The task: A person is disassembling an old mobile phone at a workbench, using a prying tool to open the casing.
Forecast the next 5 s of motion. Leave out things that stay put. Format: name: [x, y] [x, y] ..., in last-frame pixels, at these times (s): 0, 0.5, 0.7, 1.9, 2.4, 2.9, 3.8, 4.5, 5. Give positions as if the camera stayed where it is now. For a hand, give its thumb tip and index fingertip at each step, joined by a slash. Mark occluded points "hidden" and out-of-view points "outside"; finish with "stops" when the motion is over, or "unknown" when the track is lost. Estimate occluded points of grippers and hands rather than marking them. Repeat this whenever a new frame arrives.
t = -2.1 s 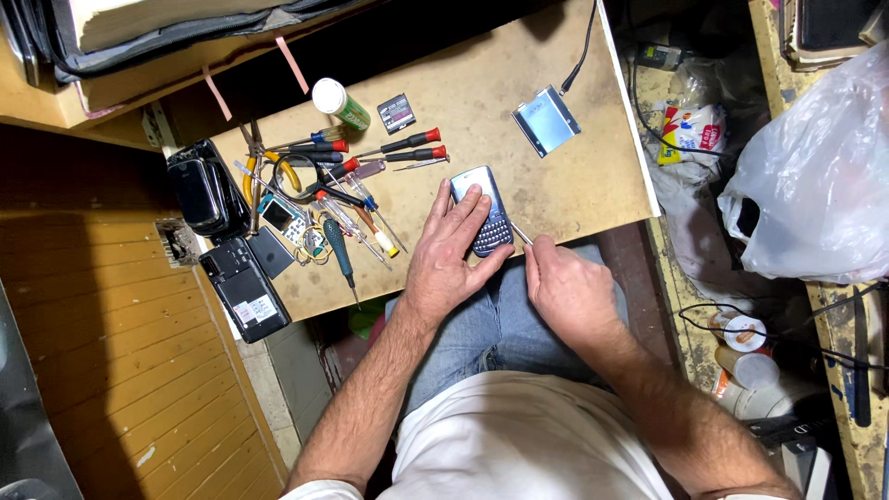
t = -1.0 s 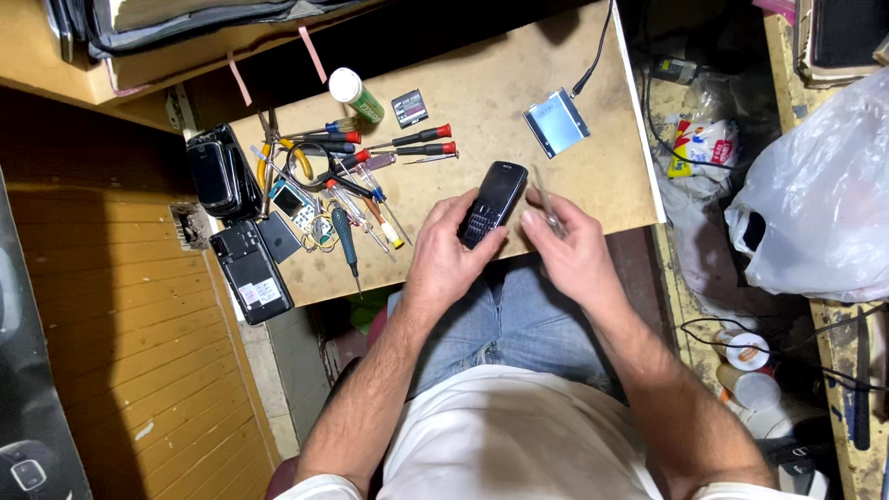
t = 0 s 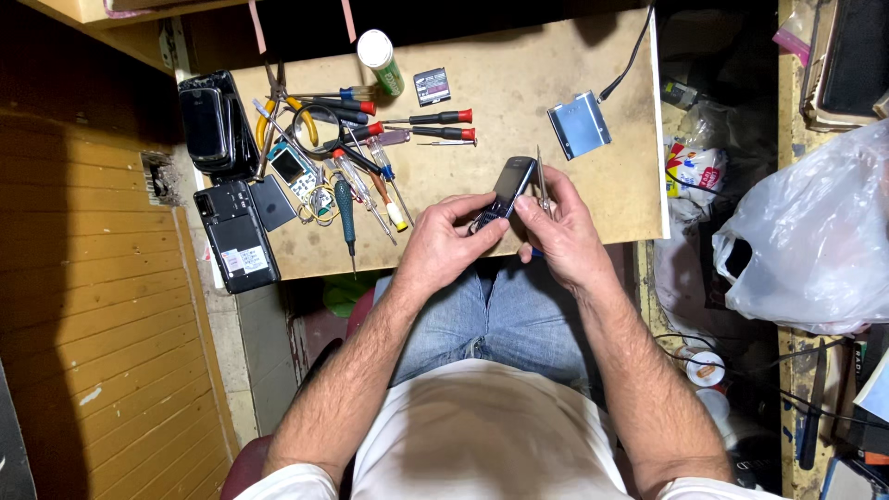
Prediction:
black keypad phone: [504, 194] [503, 199] [500, 204] [488, 218] [482, 229] [490, 232] [486, 237] [492, 226] [483, 223]
clear-handled prying screwdriver: [543, 192] [554, 196] [563, 199] [540, 230] [537, 236] [543, 228] [528, 237] [528, 215] [524, 213]
left hand: [508, 229]/[495, 194] [494, 230]/[496, 191] [483, 230]/[498, 193] [493, 237]/[478, 166] [506, 256]/[481, 161] [511, 266]/[500, 179] [505, 256]/[501, 189] [515, 250]/[500, 194] [505, 246]/[495, 189]
right hand: [520, 203]/[529, 173] [530, 206]/[533, 170] [534, 210]/[544, 168] [510, 232]/[524, 216] [503, 240]/[506, 222] [516, 236]/[513, 214] [508, 252]/[498, 215] [518, 237]/[499, 205] [508, 225]/[492, 201]

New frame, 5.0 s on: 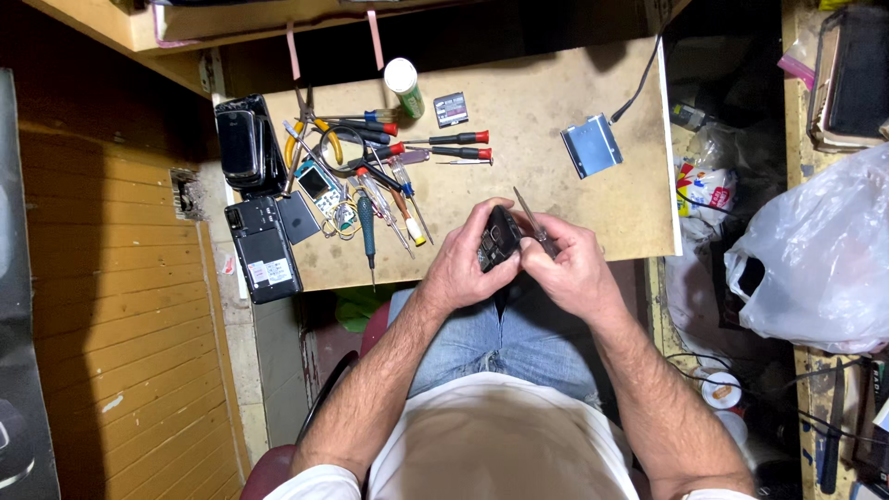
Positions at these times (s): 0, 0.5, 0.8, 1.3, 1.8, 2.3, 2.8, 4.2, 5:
black keypad phone: [499, 237] [489, 241] [492, 234] [489, 224] [491, 225] [495, 227] [485, 227] [474, 223] [470, 222]
clear-handled prying screwdriver: [538, 228] [524, 233] [523, 216] [519, 203] [520, 205] [521, 200] [518, 205] [500, 205] [501, 208]
left hand: [520, 259]/[510, 205] [513, 259]/[503, 214] [513, 255]/[502, 197] [510, 239]/[499, 191] [514, 236]/[494, 201] [518, 249]/[494, 212] [509, 251]/[498, 193] [473, 199]/[483, 186] [466, 198]/[467, 182]
right hand: [523, 239]/[507, 216] [513, 245]/[495, 219] [512, 229]/[496, 208] [508, 220]/[493, 206] [512, 220]/[495, 207] [526, 226]/[505, 209] [508, 220]/[495, 216] [483, 223]/[480, 193] [490, 234]/[477, 199]

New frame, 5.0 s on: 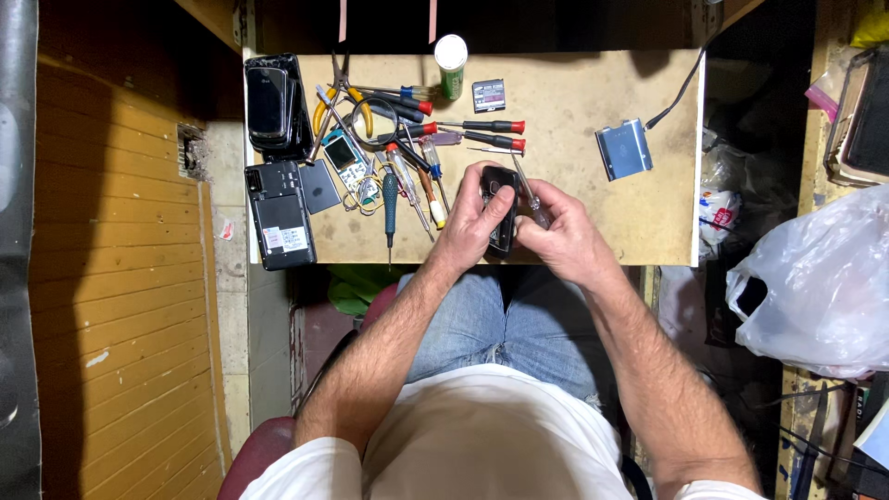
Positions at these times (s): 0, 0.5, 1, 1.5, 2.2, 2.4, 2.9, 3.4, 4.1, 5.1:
black keypad phone: [500, 210] [499, 211] [495, 210] [500, 210] [534, 223] [533, 229] [538, 227] [539, 230] [535, 222] [564, 208]
clear-handled prying screwdriver: [532, 199] [527, 201] [524, 204] [530, 223] [564, 221] [580, 226] [574, 230] [567, 230] [578, 228] [623, 240]
left hand: [501, 184]/[502, 168] [510, 192]/[503, 177] [501, 183]/[499, 144] [491, 190]/[490, 170] [527, 227]/[533, 218] [531, 238]/[533, 224] [528, 233]/[514, 246] [527, 227]/[512, 237] [518, 229]/[522, 214] [579, 227]/[585, 191]
right hand: [517, 224]/[509, 187] [520, 225]/[505, 190] [509, 221]/[502, 186] [501, 237]/[505, 203] [541, 233]/[545, 207] [557, 235]/[561, 212] [554, 236]/[553, 217] [551, 236]/[549, 219] [558, 231]/[561, 215] [617, 239]/[619, 234]

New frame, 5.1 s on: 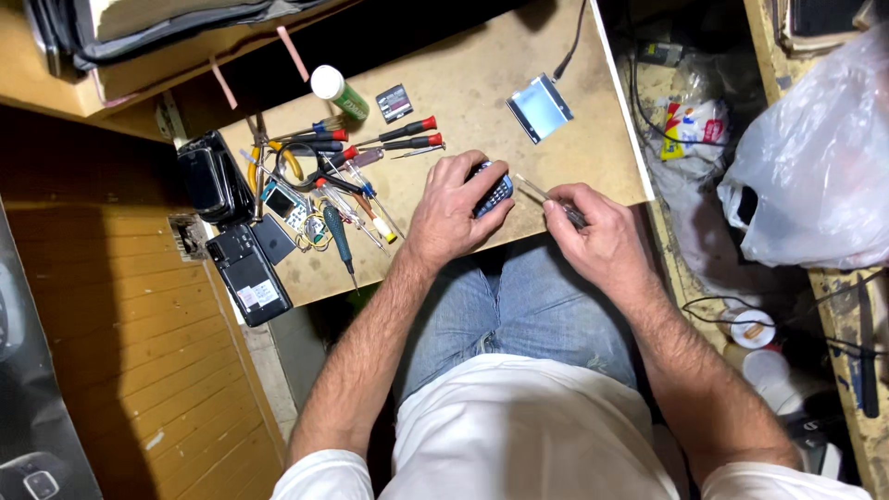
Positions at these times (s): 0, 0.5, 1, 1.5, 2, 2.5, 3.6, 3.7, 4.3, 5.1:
black keypad phone: [490, 190] [493, 188] [491, 190] [496, 198] [494, 196] [484, 193] [473, 198] [470, 201] stops
clear-handled prying screwdriver: [554, 203] [548, 211] [541, 211] [547, 212] [549, 214] [551, 212] [521, 192] [515, 192] [503, 186] [499, 187]
left hand: [511, 203]/[504, 167] [509, 205]/[512, 176] [515, 200]/[512, 178] [511, 203]/[505, 172] [512, 205]/[510, 176] [499, 213]/[498, 151] [491, 219]/[500, 180] [490, 221]/[500, 183] [489, 227]/[502, 190] [486, 231]/[501, 193]
right hand: [548, 204]/[549, 199] [545, 215]/[548, 211] [538, 214]/[540, 211] [547, 216]/[544, 212] [550, 217]/[543, 214] [550, 215]/[541, 210] [510, 197]/[505, 185] [503, 196]/[496, 185] stops

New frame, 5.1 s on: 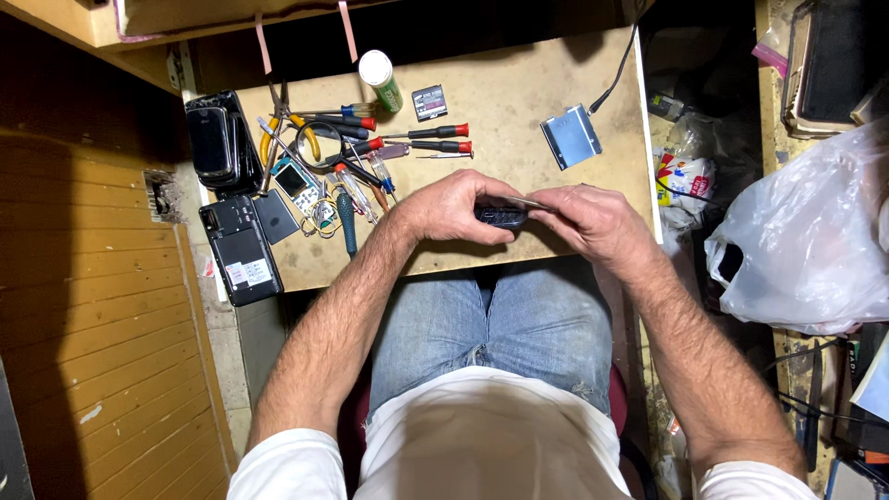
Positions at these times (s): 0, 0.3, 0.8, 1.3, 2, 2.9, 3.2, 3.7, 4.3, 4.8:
black keypad phone: [500, 217] [497, 217] [499, 216] [504, 213] [509, 217] [496, 201] [495, 202] [493, 252] [504, 228] [493, 202]
clear-handled prying screwdriver: [532, 203] [527, 204] [528, 201] [526, 211] [527, 213] [524, 200] [526, 204] [532, 221] [567, 249] [543, 210]
left hand: [509, 243]/[529, 209] [508, 247]/[529, 213] [510, 244]/[531, 209] [515, 244]/[530, 215] [518, 244]/[532, 214] [520, 216]/[531, 200] [519, 209]/[534, 198] [510, 204]/[526, 211] [519, 246]/[518, 191] [492, 225]/[506, 178]
right hand: [534, 212]/[529, 198] [530, 212]/[524, 199] [533, 212]/[526, 201] [529, 218]/[524, 211] [532, 219]/[533, 213] [530, 210]/[522, 201] [525, 212]/[515, 201] [545, 245]/[539, 226] [563, 253]/[557, 238] [542, 220]/[529, 208]

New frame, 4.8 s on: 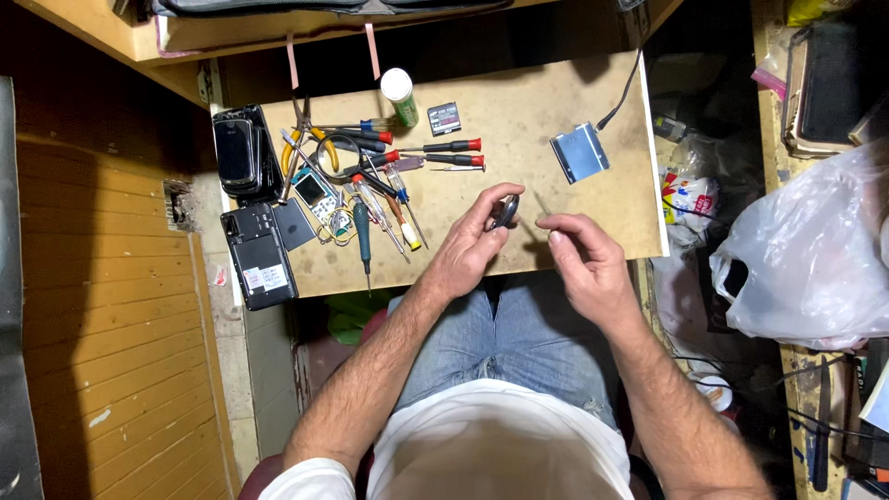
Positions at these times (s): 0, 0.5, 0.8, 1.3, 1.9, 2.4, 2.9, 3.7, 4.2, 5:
black keypad phone: [504, 212] [501, 226] [497, 223] [491, 226] [490, 213] [489, 204] [479, 190] [472, 229] [468, 256] [463, 232]
clear-handled prying screwdriver: [553, 221] [548, 192] [590, 225] [569, 159] [539, 205] [517, 239] stops
black magnifying glass: [338, 156] [338, 156] [338, 156] [338, 156] [338, 156] [338, 156] [326, 127] [332, 133] stops
clear tester screwdriver with red cap: [372, 206] [372, 206] [372, 206] [372, 206] [372, 206] [389, 177] [360, 163] [373, 186] stops
left hand: [503, 234]/[518, 190] [524, 235]/[521, 194] [513, 233]/[517, 192] [507, 240]/[506, 200] [477, 246]/[484, 227] [454, 237]/[461, 225] [440, 238]/[446, 231] [474, 224]/[487, 211] [473, 225]/[479, 217] [464, 220]/[471, 185]
right hand: [552, 229]/[539, 219] [534, 234]/[522, 202] [568, 211]/[564, 199] [558, 191]/[567, 218] [419, 218]/[398, 194] [407, 210]/[416, 210] [360, 213]/[372, 201] [411, 183]/[413, 178] [436, 190]/[424, 185] [483, 158]/[473, 150]

